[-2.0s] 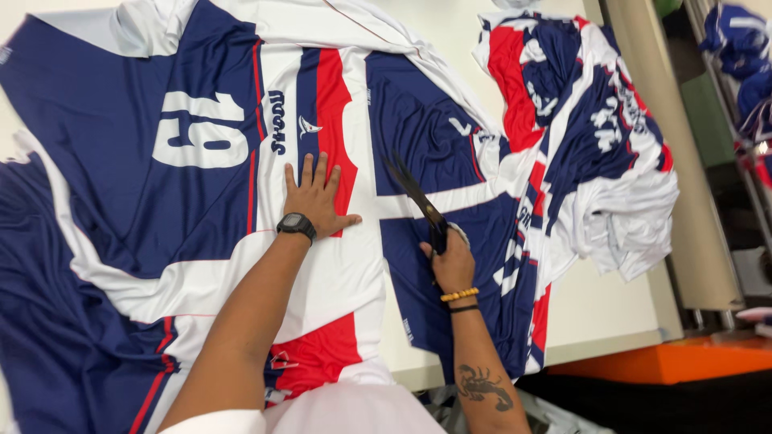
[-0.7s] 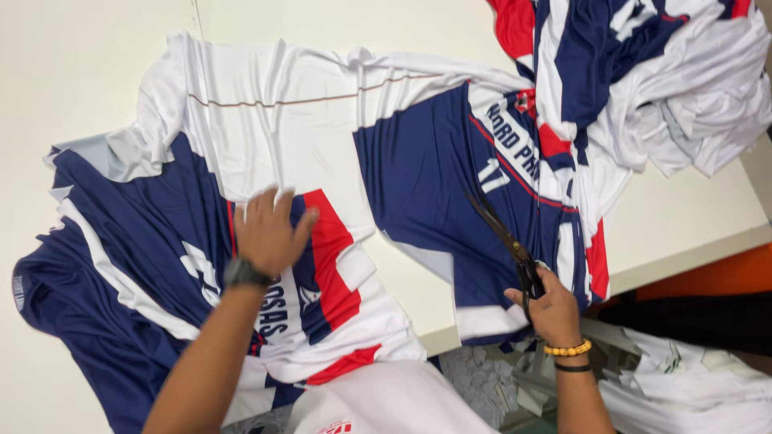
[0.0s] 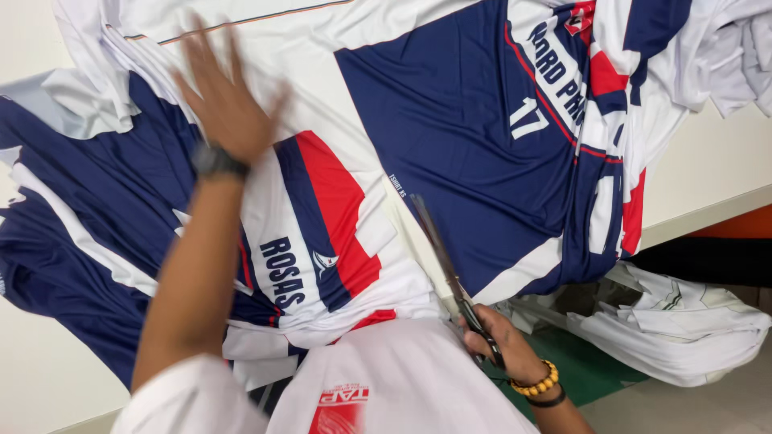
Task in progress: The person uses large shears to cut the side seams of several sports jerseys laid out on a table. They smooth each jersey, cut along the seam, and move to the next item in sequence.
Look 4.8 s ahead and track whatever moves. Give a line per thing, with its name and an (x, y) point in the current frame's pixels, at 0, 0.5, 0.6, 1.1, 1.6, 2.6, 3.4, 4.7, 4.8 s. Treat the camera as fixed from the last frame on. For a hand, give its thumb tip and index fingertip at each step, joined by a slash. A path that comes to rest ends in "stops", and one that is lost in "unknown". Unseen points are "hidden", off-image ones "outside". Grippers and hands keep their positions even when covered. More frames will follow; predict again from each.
large black shears: (455, 285) (441, 301) (437, 297) (416, 242) (414, 232) (408, 235) (399, 208) (387, 186) (388, 185)
left hand: (293, 93)/(232, 29) (368, 265)/(332, 206) stops
right hand: (463, 339)/(463, 329) (448, 334)/(455, 343) (440, 322)/(449, 333) (425, 270)/(426, 284) (425, 262)/(423, 277) (411, 265)/(422, 281) (401, 236)/(412, 254) (396, 204)/(399, 228) (397, 205)/(399, 228)

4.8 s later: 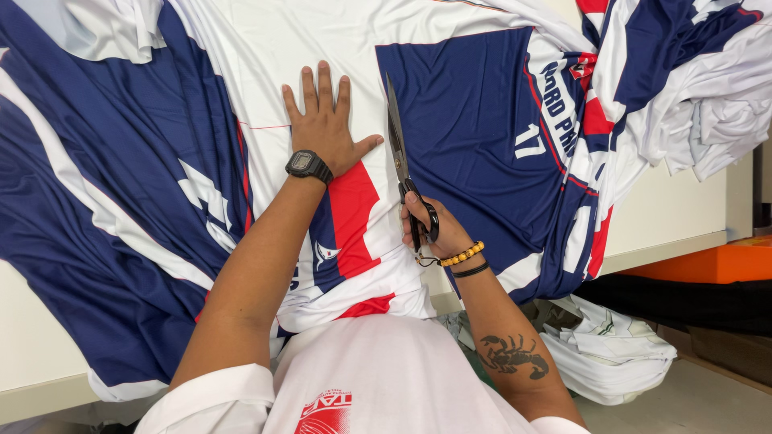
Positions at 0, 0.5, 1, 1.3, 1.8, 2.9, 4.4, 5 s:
large black shears: (403, 171) (399, 164) (395, 158) (399, 139) (397, 125) (390, 102) (373, 39) outside
left hand: (381, 139)/(342, 77) (380, 141)/(342, 77) (380, 136)/(341, 70) (383, 137)/(343, 71) (383, 137)/(344, 72) (381, 135)/(342, 69) (370, 126)/(338, 78) (368, 123)/(337, 71)
right hand: (410, 192)/(405, 215) (405, 184)/(402, 210) (395, 182)/(399, 206) (406, 163)/(400, 190) (403, 147)/(397, 176) (389, 119)/(394, 149) (382, 58)/(380, 94) (357, 6)/(370, 50)

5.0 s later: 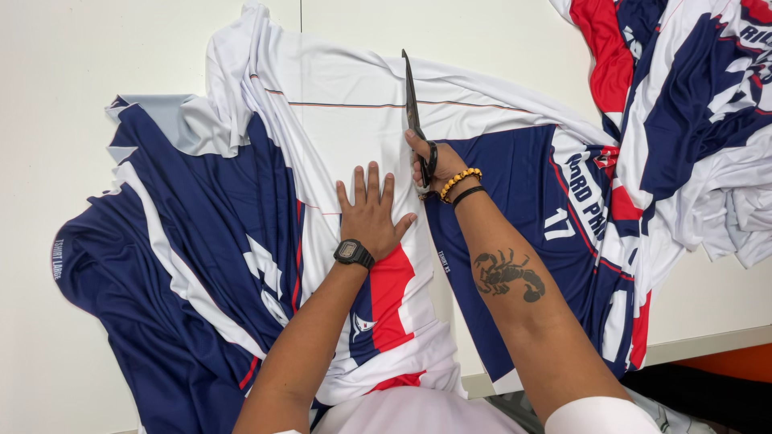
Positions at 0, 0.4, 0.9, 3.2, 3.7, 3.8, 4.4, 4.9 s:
large black shears: (415, 123) (416, 113) (433, 210) hidden hidden hidden (565, 432) (687, 399)
navy, white and red ROSAS jersey panel: (263, 253) (263, 253) (269, 277) outside outside outside hidden hidden
navy, white and red NORD PRIME 17 jersey fabric: (549, 227) (549, 227) (549, 227) (549, 227) (549, 227) (549, 227) (549, 227) (563, 276)
left hand: (413, 215)/(388, 175) (411, 210)/(386, 173) (256, 165)/(213, 141) unknown
right hand: (407, 129)/(416, 158) (404, 135)/(415, 156) (418, 264)/(425, 254) unknown

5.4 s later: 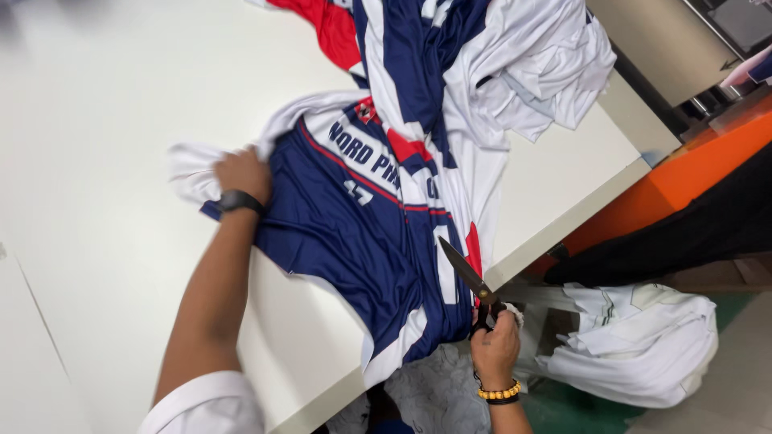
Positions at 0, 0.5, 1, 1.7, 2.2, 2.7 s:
large black shears: (479, 289) (614, 296) (511, 330) (267, 185) (347, 215) (454, 203)
navy, white and red NORD PRIME 17 jersey fabric: (356, 211) (453, 314) (342, 297) (75, 286) (123, 295) (198, 334)
left hand: (277, 177)/(261, 167) outside (178, 320)/(152, 293) outside outside outside
right hand: (478, 315)/(496, 314) (558, 312)/(573, 317) (461, 372)/(468, 361) (291, 217)/(295, 199) (383, 220)/(378, 214) (467, 238)/(481, 226)

